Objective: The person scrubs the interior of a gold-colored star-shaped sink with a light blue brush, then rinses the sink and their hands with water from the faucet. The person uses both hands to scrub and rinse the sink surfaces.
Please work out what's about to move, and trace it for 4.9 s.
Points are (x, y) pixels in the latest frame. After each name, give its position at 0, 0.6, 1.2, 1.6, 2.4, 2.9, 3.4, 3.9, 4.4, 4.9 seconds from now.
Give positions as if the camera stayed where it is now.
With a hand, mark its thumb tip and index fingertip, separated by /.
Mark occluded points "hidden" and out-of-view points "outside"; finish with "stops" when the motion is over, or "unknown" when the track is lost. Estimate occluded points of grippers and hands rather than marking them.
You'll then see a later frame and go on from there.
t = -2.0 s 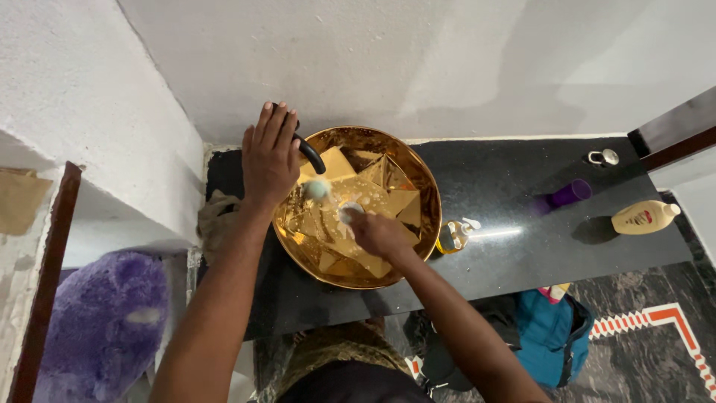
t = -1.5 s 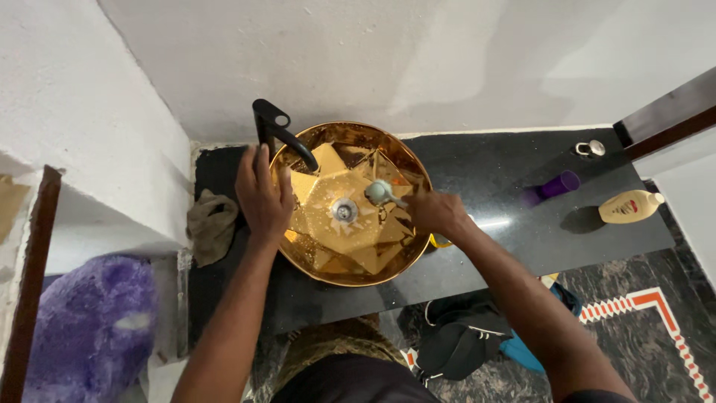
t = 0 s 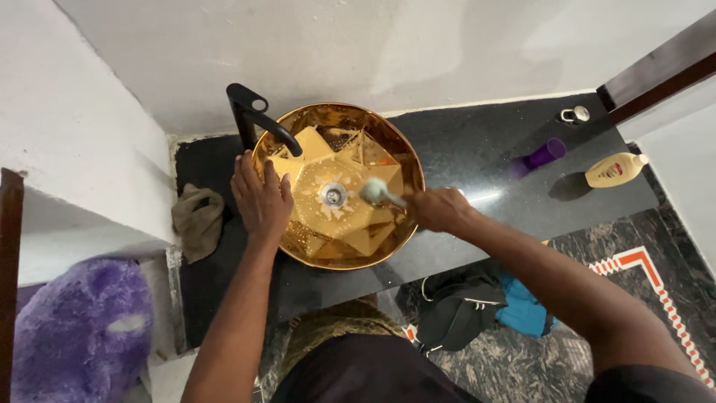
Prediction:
light blue scrub brush: (392, 198) (396, 212) (402, 197) (376, 244) (389, 204) (380, 219) (322, 213) (329, 226) (325, 242) (322, 225)
left hand: (286, 176)/(266, 159) (282, 178)/(261, 161) (277, 178)/(257, 162) (277, 177)/(258, 161) (278, 177)/(259, 162) (279, 178)/(261, 164) (279, 179)/(261, 163) (268, 177)/(249, 164) (263, 177)/(243, 164) (263, 182)/(243, 169)
right hand: (410, 208)/(409, 204) (416, 224)/(416, 219) (423, 209)/(420, 201) (405, 241)/(397, 234) (411, 217)/(410, 212) (403, 226)/(400, 225) (343, 219)/(342, 214) (356, 226)/(355, 220) (365, 238)/(358, 233) (353, 234)/(346, 223)

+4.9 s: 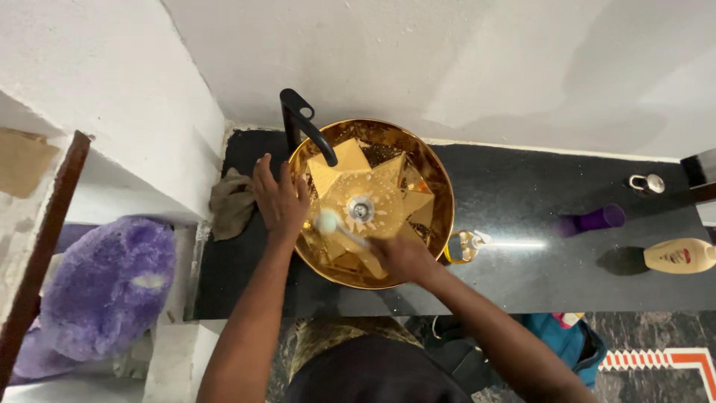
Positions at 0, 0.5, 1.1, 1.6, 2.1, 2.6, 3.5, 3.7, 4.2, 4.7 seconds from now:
light blue scrub brush: (345, 232) (363, 226) (361, 228) (412, 202) (398, 186) (350, 235) (319, 234) (321, 186) (351, 261) (318, 209)
left hand: (301, 179)/(286, 163) (301, 174)/(284, 162) (313, 180)/(287, 163) (314, 179)/(289, 163) (311, 181)/(285, 164) (283, 174)/(271, 166) (255, 214)/(262, 214) (259, 217)/(265, 218) (256, 202)/(262, 211) (270, 205)/(272, 211)
right hand: (371, 247)/(368, 235) (387, 245)/(384, 236) (382, 242)/(380, 234) (427, 214)/(432, 215) (415, 204)/(417, 198) (373, 251)/(370, 242) (350, 255)/(343, 242) (333, 210)/(338, 198) (390, 271)/(380, 263) (343, 229)/(342, 221)

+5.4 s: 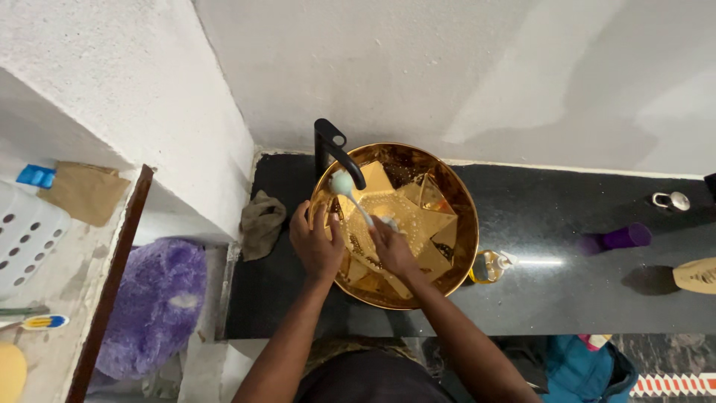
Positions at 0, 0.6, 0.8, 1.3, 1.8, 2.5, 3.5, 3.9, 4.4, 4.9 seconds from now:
light blue scrub brush: (355, 203) (363, 191) (384, 176) (393, 169) (384, 175) (390, 173) (419, 196) (376, 192) (348, 235) (365, 221)
right hand: (374, 224)/(375, 212) (374, 219)/(377, 203) (388, 208)/(393, 193) (394, 204)/(399, 182) (389, 212)/(390, 195) (396, 211)/(397, 194) (421, 227)/(418, 209) (380, 220)/(381, 208) (368, 262)/(366, 250) (374, 247)/(372, 240)

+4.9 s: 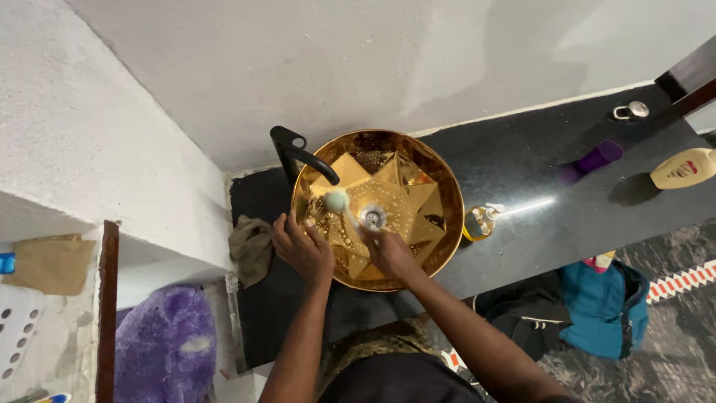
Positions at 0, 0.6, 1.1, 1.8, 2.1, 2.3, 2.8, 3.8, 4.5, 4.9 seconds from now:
light blue scrub brush: (350, 217) (348, 220) (418, 193) (404, 171) (420, 177) (408, 173) (417, 181) (406, 260) (346, 228) (398, 262)
left hand: (307, 222)/(291, 211) (309, 221)/(293, 210) (317, 219)/(295, 210) (318, 220)/(295, 209) (319, 220)/(297, 210) (319, 220)/(297, 210) (319, 219)/(296, 209) (305, 223)/(291, 215) (291, 234)/(286, 226) (288, 233)/(283, 228)
right hand: (366, 240)/(362, 233) (362, 229)/(362, 225) (433, 215)/(429, 197) (410, 192)/(413, 188) (424, 196)/(426, 200) (420, 196)/(420, 192) (428, 205)/(428, 203) (434, 271)/(426, 269) (377, 252)/(370, 239) (433, 261)/(419, 251)

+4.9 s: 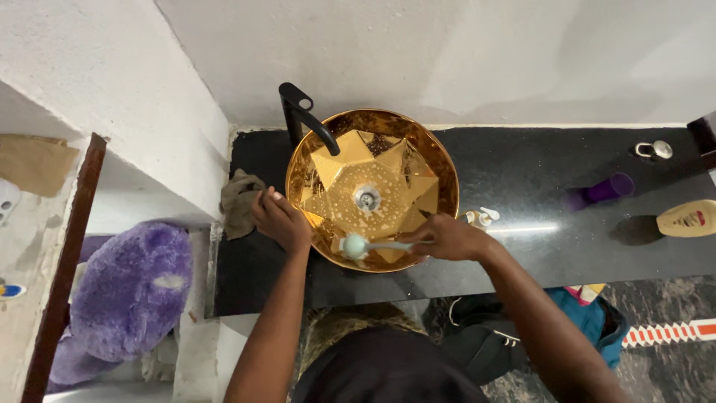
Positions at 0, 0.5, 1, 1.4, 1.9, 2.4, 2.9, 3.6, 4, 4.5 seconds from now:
light blue scrub brush: (377, 245) (344, 228) (376, 236) (381, 245) (372, 235) (349, 178) (440, 212) (428, 226) (422, 245) (448, 222)
left hand: (276, 194)/(272, 189) (283, 192)/(273, 186) (309, 130)/(279, 96) (310, 131)/(306, 84) (296, 137)/(309, 87) (295, 145)/(306, 93) (293, 142)/(299, 87) (293, 139)/(292, 89) (305, 138)/(293, 94) (328, 182)/(306, 153)
right hand: (411, 251)/(399, 239) (374, 245)/(366, 234) (404, 249)/(391, 235) (417, 256)/(405, 247) (406, 234)/(393, 230) (370, 193)/(362, 183) (464, 216)/(451, 213) (458, 230)/(451, 232) (451, 247)/(448, 248) (470, 247)/(473, 243)

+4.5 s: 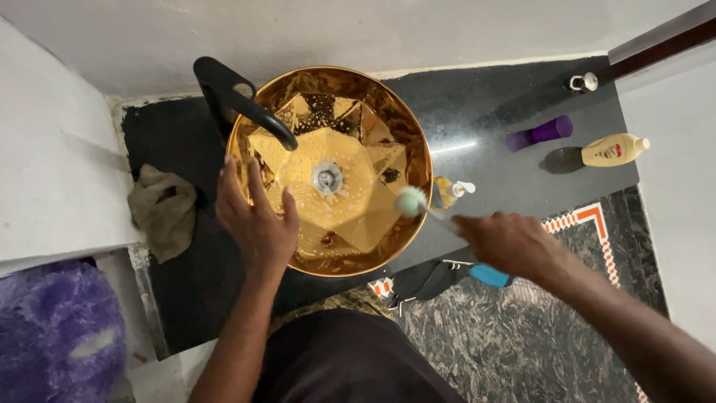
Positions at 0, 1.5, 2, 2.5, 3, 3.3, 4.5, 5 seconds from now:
light blue scrub brush: (431, 212) (405, 178) (405, 187) (350, 136) (352, 135) (366, 116) (350, 123) (288, 190)
left hand: (285, 189)/(249, 159) (290, 195)/(267, 168) (289, 195)/(265, 169) (288, 196)/(265, 170) (288, 197)/(266, 173) (286, 198)/(263, 173) (273, 202)/(252, 188) (268, 203)/(246, 182)
right hand: (462, 240)/(458, 230) (436, 197)/(426, 179) (430, 200)/(420, 183) (373, 164)/(370, 151) (377, 171)/(371, 147) (380, 165)/(374, 139) (366, 171)/(363, 152) (326, 215)/(317, 204)

